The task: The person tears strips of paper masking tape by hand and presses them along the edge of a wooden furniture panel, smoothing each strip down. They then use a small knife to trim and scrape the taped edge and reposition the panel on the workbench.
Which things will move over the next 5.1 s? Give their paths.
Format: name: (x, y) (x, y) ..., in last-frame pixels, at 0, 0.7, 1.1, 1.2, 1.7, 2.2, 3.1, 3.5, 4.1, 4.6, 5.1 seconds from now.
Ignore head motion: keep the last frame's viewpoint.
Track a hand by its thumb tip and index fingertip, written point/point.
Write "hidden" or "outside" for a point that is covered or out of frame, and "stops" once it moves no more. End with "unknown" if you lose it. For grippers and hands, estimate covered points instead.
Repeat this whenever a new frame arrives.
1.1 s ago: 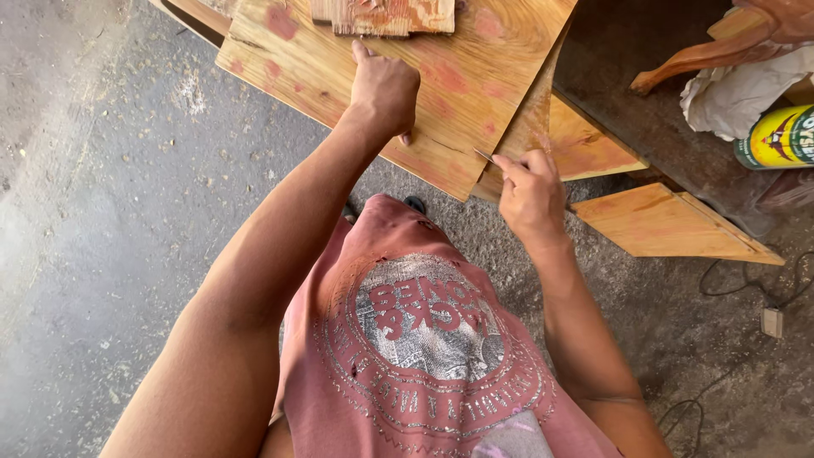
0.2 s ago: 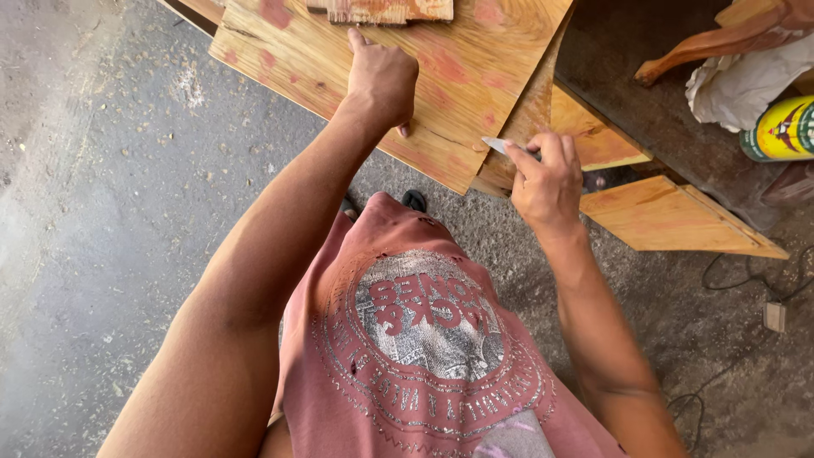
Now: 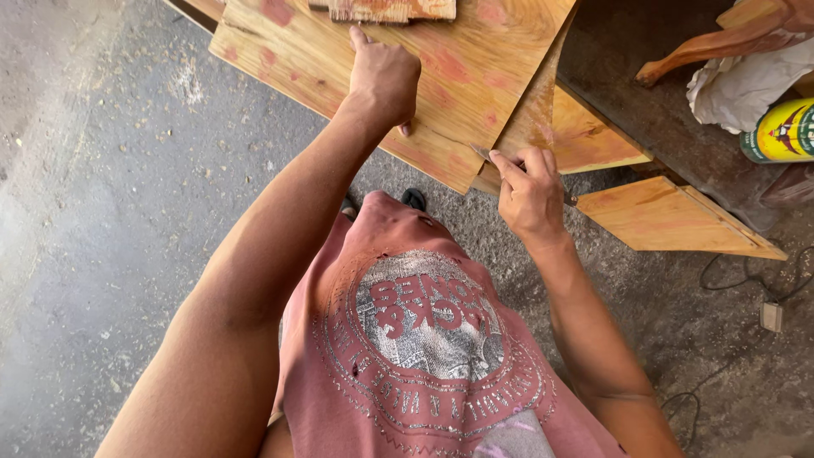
small knife: (504, 162) (518, 155) (505, 161) (503, 163) (493, 167) (493, 160) hidden hidden hidden hidden (491, 201)
right hand: (508, 169)/(494, 151) (513, 157)/(500, 146) (508, 170)/(496, 154) (505, 174)/(492, 158) (504, 175)/(494, 159) (497, 171)/(489, 154) (499, 169)/(490, 150) (489, 165)/(480, 144) (497, 170)/(491, 149) (500, 171)/(491, 150) (498, 195)/(490, 184)

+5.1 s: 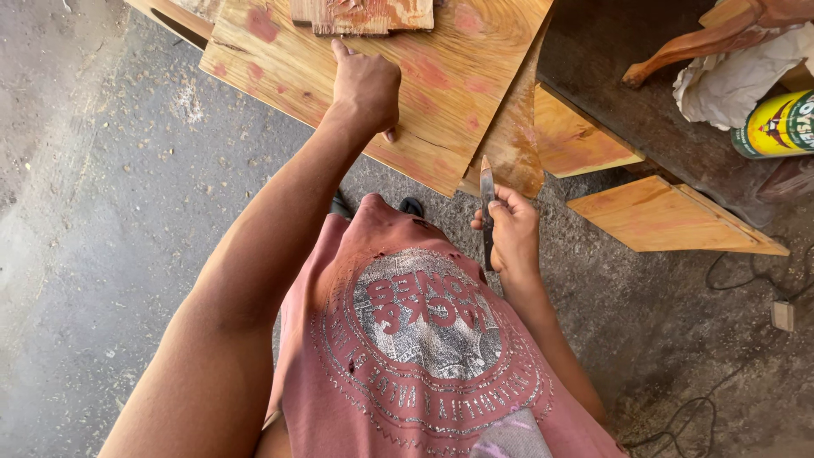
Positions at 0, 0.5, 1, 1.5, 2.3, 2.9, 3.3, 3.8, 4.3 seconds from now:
small knife: (487, 204) (495, 175) (549, 213) (463, 210) (364, 85) (378, 116) (483, 210) (491, 206) (469, 170)
small wood block smeared with putty: (362, 11) (362, 11) (362, 11) (365, 5) (354, 53) (381, 63) (360, 15) outside (386, 5)
left hand: (388, 138)/(372, 107) (390, 135)/(376, 98) (332, 81)/(290, 9) (334, 51)/outside (322, 90)/(329, 79) (338, 91)/(346, 76) (311, 53)/(315, 33) (361, 6)/outside (383, 22)/outside
right hand: (494, 198)/(485, 187) (497, 188)/(495, 173) (547, 230)/(552, 213) (462, 227)/(469, 211) (374, 109)/(369, 83) (393, 129)/(392, 108) (488, 225)/(491, 210) (497, 221)/(498, 205) (483, 190)/(475, 172)

